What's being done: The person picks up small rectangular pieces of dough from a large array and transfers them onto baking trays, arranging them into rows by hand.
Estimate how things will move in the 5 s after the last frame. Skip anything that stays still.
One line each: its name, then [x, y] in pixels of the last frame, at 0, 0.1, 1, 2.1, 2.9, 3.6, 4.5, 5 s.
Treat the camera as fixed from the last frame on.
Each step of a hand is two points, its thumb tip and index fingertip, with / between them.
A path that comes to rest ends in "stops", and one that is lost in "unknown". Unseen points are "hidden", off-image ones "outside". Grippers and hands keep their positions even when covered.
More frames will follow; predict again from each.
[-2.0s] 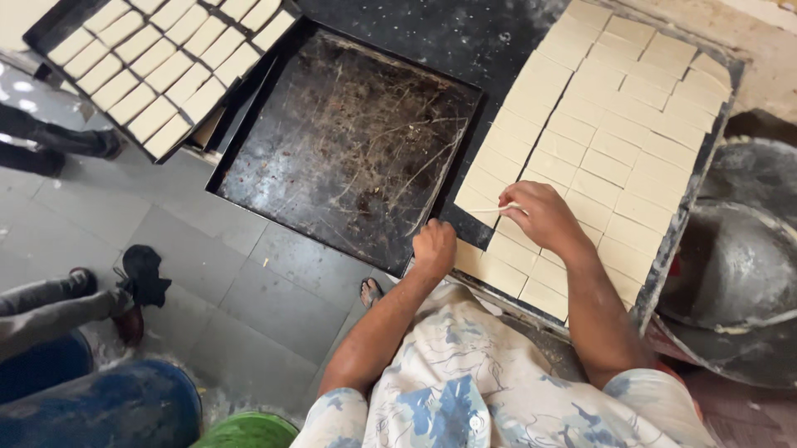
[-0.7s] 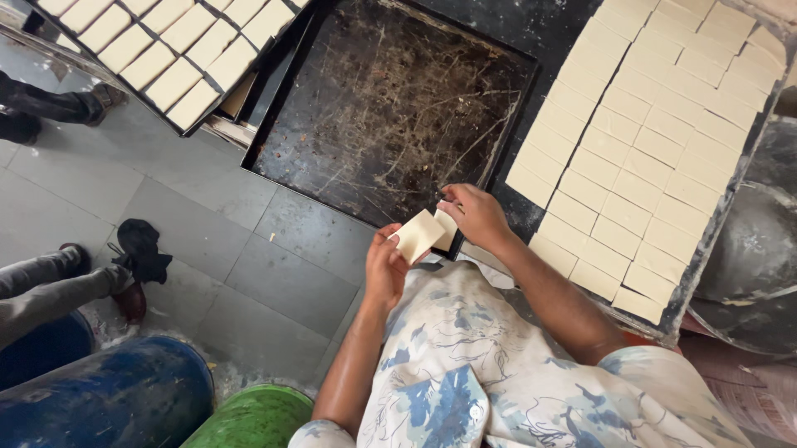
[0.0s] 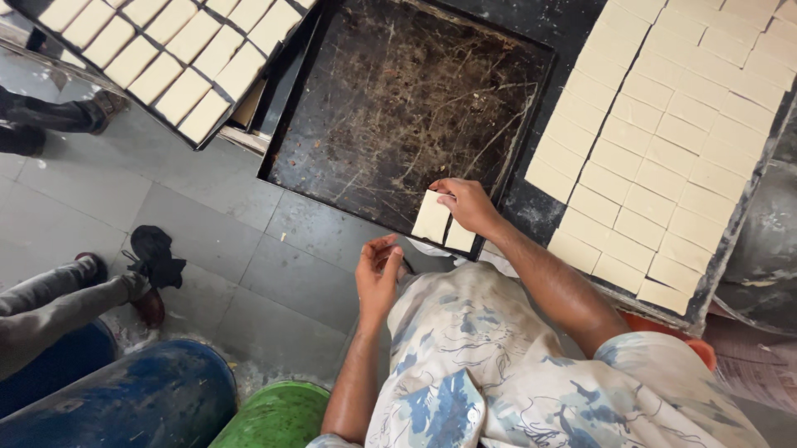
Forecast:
rectangular dough piece: [559, 158] [559, 158] [565, 168] [417, 215] [411, 213] stops
rectangular dough piece: [549, 182] [549, 182] [549, 193] [352, 261] [391, 218] [378, 203] stops
rectangular dough piece: hidden hidden hidden hidden hidden [579, 116] [590, 130] [649, 127]
rectangular dough piece: hidden hidden hidden hidden hidden [570, 138] [562, 163] [580, 165]
left hand: [396, 251]/[390, 241] [407, 245]/[402, 235] [522, 174]/[521, 167] [339, 262]/[331, 260] [379, 222]/[374, 212] [388, 247]/[388, 240] [536, 151]/[526, 139] [557, 175]/[560, 163]
right hand: [438, 198]/[434, 186] [443, 197]/[438, 184] [558, 169]/[560, 160] [429, 196]/[427, 187] [404, 199]/[399, 185] [403, 167]/[397, 150] [557, 138]/[552, 132] [649, 135]/[650, 126]

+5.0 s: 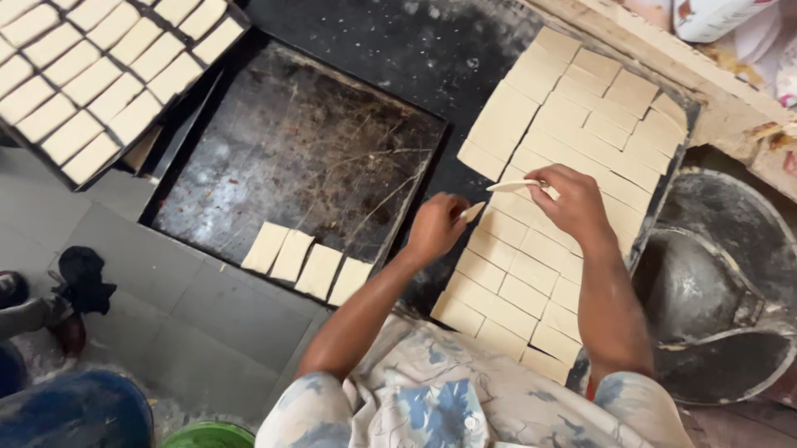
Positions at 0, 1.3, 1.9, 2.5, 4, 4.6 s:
rectangular dough piece: [514, 185] hidden [257, 229] stops
rectangular dough piece: [471, 213] [245, 233] [225, 215] stops
rectangular dough piece: hidden hidden hidden hidden [288, 173] [221, 202]
rectangular dough piece: [482, 159] [482, 159] [482, 159] [482, 159] [299, 284] [253, 306]
left hand: [459, 219]/[462, 208] [238, 237]/[241, 228] [232, 293]/[232, 287] [455, 189]/[454, 174] [295, 280]/[294, 277] [261, 303]/[259, 301]
right hand: [528, 190]/[529, 181] [271, 199]/[267, 203] [251, 192]/[246, 177] [494, 130]/[495, 122] [314, 167]/[313, 154] [247, 179]/[249, 170]

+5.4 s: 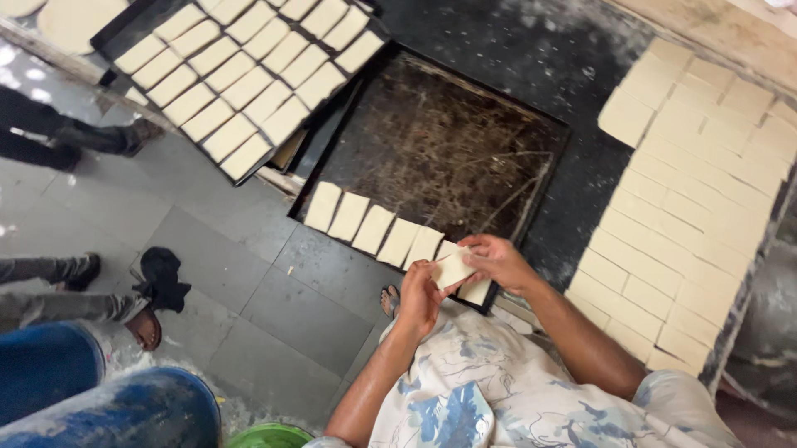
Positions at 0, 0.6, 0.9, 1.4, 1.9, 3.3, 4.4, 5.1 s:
rectangular dough piece: [453, 269] [500, 235] [500, 241] [499, 267] [497, 243] hidden [500, 250] [500, 250]
rectangular dough piece: hidden [628, 129] [628, 129] [628, 129] [628, 129] [630, 148] [471, 279] [527, 197]
left hand: [432, 265]/[432, 265] [442, 278]/[436, 270] [453, 276]/[448, 269] [447, 257]/[441, 251] [444, 256]/[438, 251] [604, 153]/[601, 149] [448, 277]/[448, 270] [498, 202]/[504, 198]
right hand: [466, 257]/[460, 247] [502, 222]/[502, 210] [500, 230]/[499, 216] [498, 263]/[502, 256] [495, 232]/[495, 224] [664, 69]/[678, 54] [521, 194]/[523, 186] [533, 189]/[530, 177]

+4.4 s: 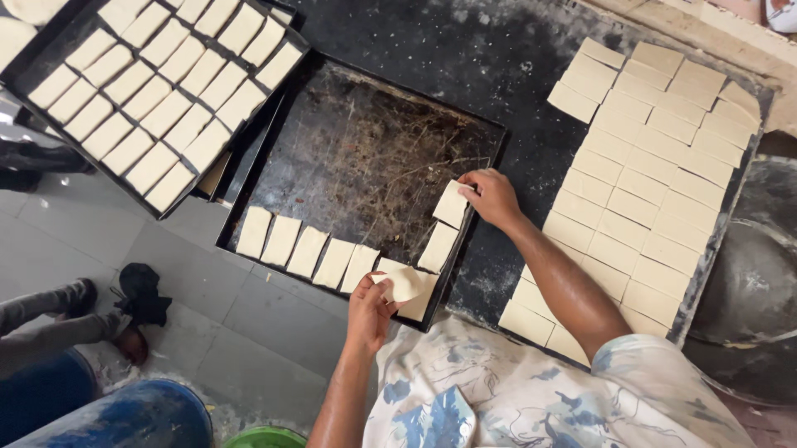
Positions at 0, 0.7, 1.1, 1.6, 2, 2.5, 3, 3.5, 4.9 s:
rectangular dough piece: [400, 285] [454, 196] [473, 154] [469, 150] stops
rectangular dough piece: [603, 53] [603, 53] [603, 53] [603, 53] [593, 66] [619, 128] [418, 239] [398, 241] [405, 232]
rectangular dough piece: [572, 102] [572, 102] [572, 102] [572, 102] [568, 118] [561, 170] [326, 279] [346, 291] [385, 219]
left hand: [385, 282]/[385, 275] [429, 204]/[438, 198] [444, 228]/[444, 221] [529, 137]/[523, 132] [547, 124]/[536, 121] [544, 188]/[538, 184] [316, 276]/[313, 274] [346, 284]/[341, 270] [456, 203]/[454, 197]
right hand: [460, 191]/[462, 183] [468, 187]/[467, 174] [475, 149]/[475, 131] [560, 92]/[567, 79] [568, 83]/[585, 73] [598, 143]/[609, 141] [426, 228]/[424, 215] [411, 221]/[413, 208] [509, 160]/[517, 151]

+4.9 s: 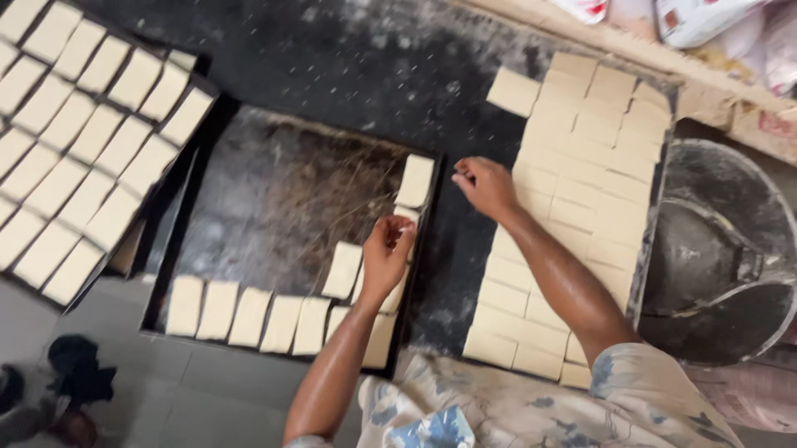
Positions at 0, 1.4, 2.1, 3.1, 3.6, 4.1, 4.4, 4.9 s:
rectangular dough piece: hidden [532, 205] [400, 229] [311, 269] stops
rectangular dough piece: [513, 92] [519, 123] [340, 336] [297, 290] [295, 248] [284, 270] stops
rectangular dough piece: hidden hidden hidden hidden hidden hidden [481, 306] [492, 323]
rectangular dough piece: hidden hidden hidden hidden hidden [478, 337] [478, 337] [488, 356]
left hand: [410, 231]/[407, 224] [498, 139]/[496, 130] [342, 334]/[332, 321] [299, 289]/[306, 272] [305, 350]/[297, 335] [404, 340]/[400, 323] [452, 334]/[438, 317] [464, 332]/[454, 328]
right hand: [455, 177]/[461, 167] [529, 222]/[538, 220] [416, 220]/[416, 200] [323, 251]/[323, 239] [313, 212]/[307, 201] [434, 255]/[435, 245] [474, 289]/[470, 280] [470, 311]/[468, 304]

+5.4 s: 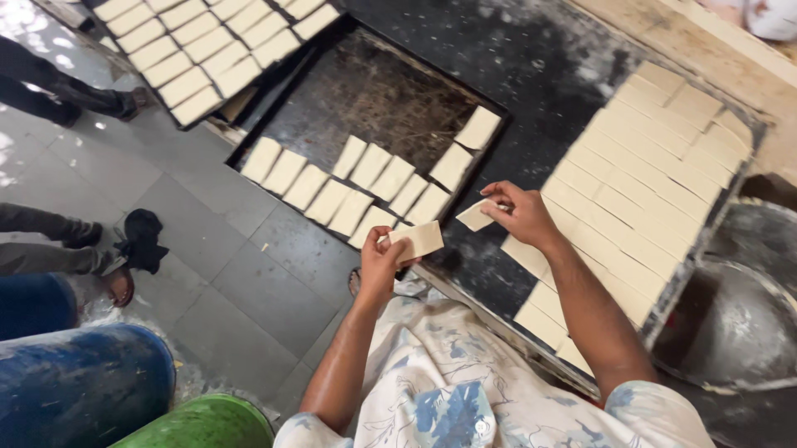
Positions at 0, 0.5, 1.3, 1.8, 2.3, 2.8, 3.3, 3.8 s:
rectangular dough piece: [478, 214] [334, 154] [331, 139] stops
rectangular dough piece: [416, 240] [304, 214] [325, 144] [325, 126] [308, 130] stops
rectangular dough piece: hidden hidden hidden hidden [533, 220] [535, 238] [515, 222] [427, 161]
rectangular dough piece: [524, 254] [524, 254] [524, 254] [524, 254] [524, 254] [525, 257] [492, 251] [381, 219]
left hand: [405, 241]/[397, 235] [302, 220]/[303, 213] [317, 164]/[321, 157] [325, 204]/[326, 197] [440, 246]/[443, 239] [514, 249]/[499, 236] [482, 256]/[476, 252] [369, 236]/[368, 216]
right hand: [484, 208]/[487, 193] [355, 144]/[357, 137] [354, 139]/[356, 126] [345, 115]/[347, 100] [470, 161]/[470, 150] [523, 228]/[514, 223] [524, 217]/[524, 208] [437, 149]/[441, 141]

